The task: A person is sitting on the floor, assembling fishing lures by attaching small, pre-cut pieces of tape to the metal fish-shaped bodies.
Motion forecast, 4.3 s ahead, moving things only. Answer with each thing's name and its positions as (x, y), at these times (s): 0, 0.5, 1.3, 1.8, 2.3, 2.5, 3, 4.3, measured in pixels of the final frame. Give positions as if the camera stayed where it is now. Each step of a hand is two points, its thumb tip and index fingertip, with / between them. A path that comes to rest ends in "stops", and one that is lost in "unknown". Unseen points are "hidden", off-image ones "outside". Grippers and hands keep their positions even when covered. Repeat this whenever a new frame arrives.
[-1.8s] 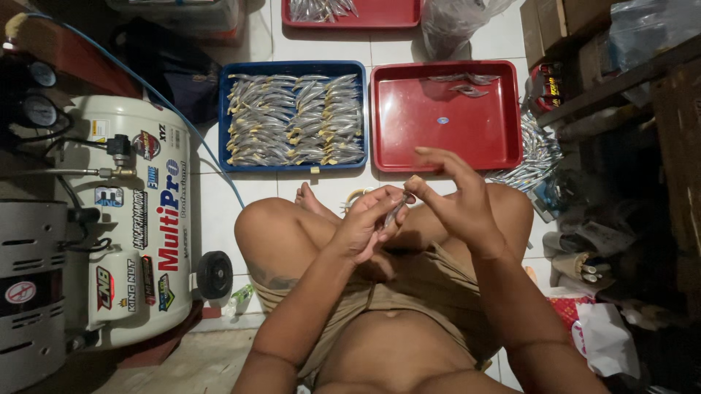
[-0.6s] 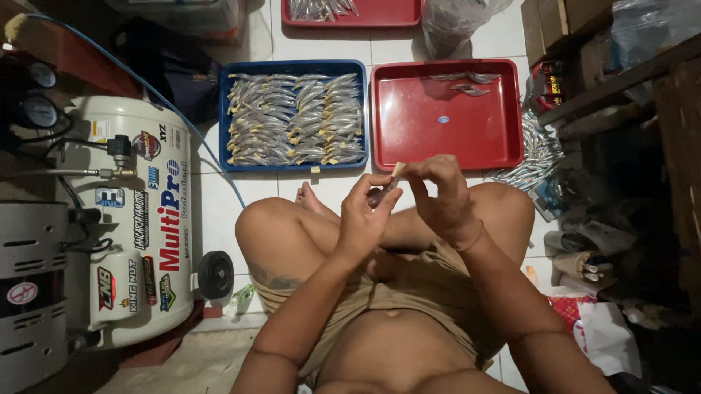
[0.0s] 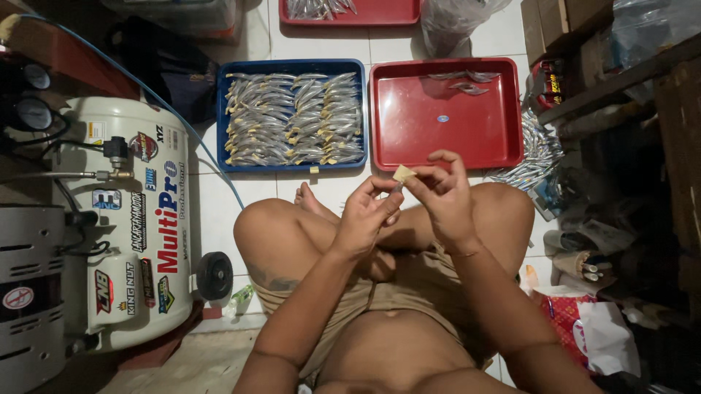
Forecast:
silver fish-shaped lure: (391, 195) (387, 193) (384, 191) (390, 193) (392, 196) (393, 195) (391, 212) (391, 202)
left hand: (401, 197)/(396, 189) (399, 195)/(394, 187) (401, 190)/(391, 179) (399, 194)/(397, 183) (404, 200)/(401, 190) (403, 197)/(399, 188) (391, 192)/(401, 197) (388, 189)/(399, 183)
right hand: (408, 180)/(433, 158) (416, 166)/(429, 143) (406, 175)/(429, 165) (407, 179)/(439, 169) (411, 168)/(431, 156) (413, 164)/(429, 147) (404, 184)/(433, 149) (426, 167)/(440, 155)

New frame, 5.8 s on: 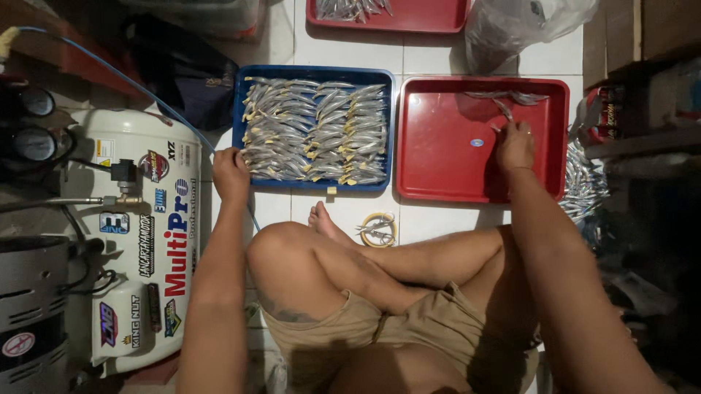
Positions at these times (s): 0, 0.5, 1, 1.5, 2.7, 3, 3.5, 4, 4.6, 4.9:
silver fish-shaped lure: (501, 127) (406, 156) (313, 170) (327, 173) (436, 281) (438, 291) (433, 290) (430, 309) (429, 307) (425, 301)
small piece of yellow tape: (331, 190) (331, 190) (335, 184) hidden (478, 272) (488, 265) (463, 268) (448, 289) (445, 276) (442, 266)
left hand: (238, 153)/(238, 151) (327, 167)/(337, 159) (304, 163)/(313, 153) (333, 175)/(328, 156) (430, 263)/(450, 260) (434, 268)/(450, 261) (427, 271)/(444, 271) (428, 275)/(444, 279) stops
right hand: (503, 138)/(505, 133) (410, 152)/(403, 151) (339, 175)/(342, 184) (330, 188)/(339, 191) (434, 290)/(494, 261) (443, 277)/(504, 248) (462, 259)/(465, 247) (446, 279)/(444, 273) (443, 272)/(442, 267) (441, 270)/(443, 259)

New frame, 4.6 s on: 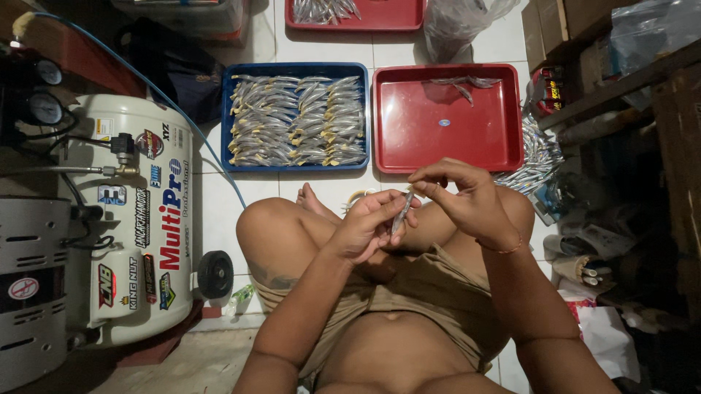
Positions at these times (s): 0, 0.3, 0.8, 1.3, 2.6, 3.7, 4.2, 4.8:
silver fish-shaped lure: (402, 212) (399, 215) (393, 202) (390, 195) (392, 200) (386, 194) (389, 194) (392, 196)
small piece of yellow tape: (413, 187) (411, 183) (408, 178) (403, 172) (412, 180) (406, 172) stops
left hand: (402, 198)/(416, 203) (402, 200)/(414, 203) (396, 189)/(403, 187) (393, 185)/(397, 179) (407, 200)/(407, 193) (401, 189)/(397, 181) (396, 193)/(396, 184) (398, 195)/(398, 188)
right hand: (412, 184)/(410, 179) (410, 186)/(411, 175) (432, 176)/(435, 144) (414, 191)/(407, 193) (413, 180)/(434, 166) (409, 177)/(434, 172) (410, 179)/(437, 165) (406, 169)/(428, 159)

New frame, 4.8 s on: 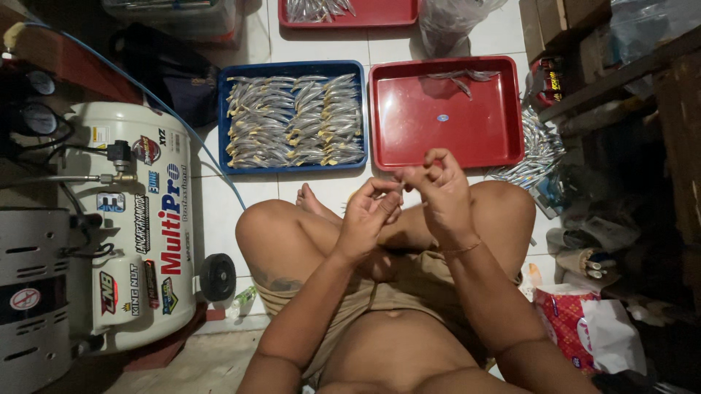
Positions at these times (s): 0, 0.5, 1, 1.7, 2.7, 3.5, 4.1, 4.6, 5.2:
silver fish-shaped lure: (389, 197) (391, 207) (386, 209) (389, 198) (246, 126) hidden hidden hidden hidden
small piece of yellow tape: (404, 175) (405, 175) (405, 181) (389, 172) hidden hidden hidden hidden hidden
roll of yellow masking tape: (361, 203) (361, 203) (361, 203) (361, 203) (361, 203) (361, 203) (358, 207) (367, 208) (405, 219)
small metal scissors: hidden hidden hidden hidden (361, 203) (361, 203) (363, 199) (382, 180) (445, 199)
left hand: (396, 195)/(396, 188) (390, 187)/(399, 193) (386, 192)/(402, 197) (381, 184)/(393, 185) (240, 129)/(238, 126) (327, 142)/(322, 136) (357, 217)/(351, 210) (372, 200)/(364, 175) (398, 204)/(402, 175)
right hand: (402, 169)/(425, 158) (399, 182)/(425, 150) (410, 168)/(409, 140) (423, 170)/(430, 164) (481, 172)/(490, 162) (396, 202)/(400, 183) (376, 196)/(377, 192) (373, 180)/(386, 178) (420, 209)/(442, 186)

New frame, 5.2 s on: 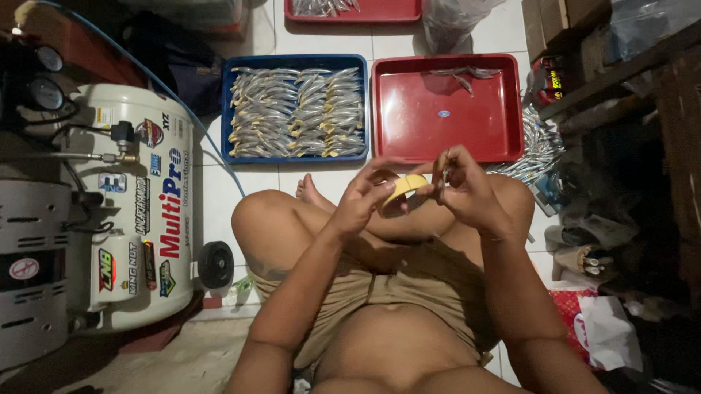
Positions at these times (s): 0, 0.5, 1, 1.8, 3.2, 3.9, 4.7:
roll of yellow masking tape: (403, 194) (391, 213) (395, 182) (406, 187) (361, 158) (381, 177) (395, 173)
small metal scissors: (444, 177) (428, 194) (411, 219) (416, 210) (386, 64) (404, 158) (396, 210)
left hand: (397, 183)/(402, 155) (383, 199)/(388, 200) (385, 194)/(378, 192) (387, 196)/(381, 198) (353, 141)/(349, 130) (369, 168)/(374, 161) (383, 191)/(376, 192)
right hand: (418, 191)/(441, 168) (403, 207)/(424, 187) (415, 235)/(386, 231) (442, 195)/(415, 244) (375, 76)/(395, 59) (397, 171)/(408, 147) (426, 215)/(380, 227)

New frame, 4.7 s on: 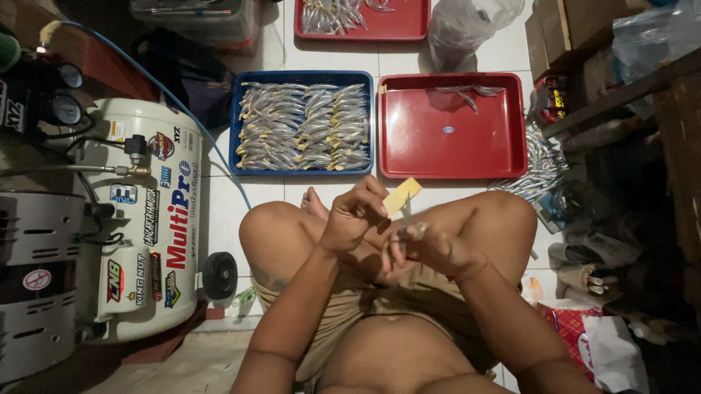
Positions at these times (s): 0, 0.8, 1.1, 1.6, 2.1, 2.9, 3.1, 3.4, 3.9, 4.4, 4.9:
roll of yellow masking tape: (403, 195) (394, 199) (374, 186) (358, 178) (370, 181) (392, 217) (393, 222) (387, 204) (404, 211) (398, 211) (359, 186)
small metal scissors: (406, 236) (447, 191) (412, 145) (395, 88) (411, 100) (428, 203) (428, 209) (427, 210) (413, 241) (416, 233) (402, 126)
small piece of yellow tape: hidden (388, 163) (376, 145) (383, 96) stops
small piece of yellow tape: hidden hidden hidden hidden hidden hidden hidden hidden hidden (391, 188) (380, 137)
left hand: (391, 212)/(384, 212) (369, 183)/(383, 163) (364, 162)/(366, 145) (349, 155)/(340, 142) (356, 165)/(357, 151) (380, 210)/(389, 201) (375, 213)/(377, 214) (368, 209)/(361, 201) (388, 226)/(383, 228) (367, 200)/(376, 185) (352, 163)/(352, 162)
right hand: (435, 239)/(389, 250) (421, 212)/(455, 204) (384, 148)/(402, 128) (386, 101)/(399, 87) (397, 108)/(408, 106) (401, 214)/(424, 194) (407, 214)/(430, 201) (411, 215)/(419, 195) (447, 232)/(396, 272) (411, 219)/(410, 230) (386, 138)/(396, 120)

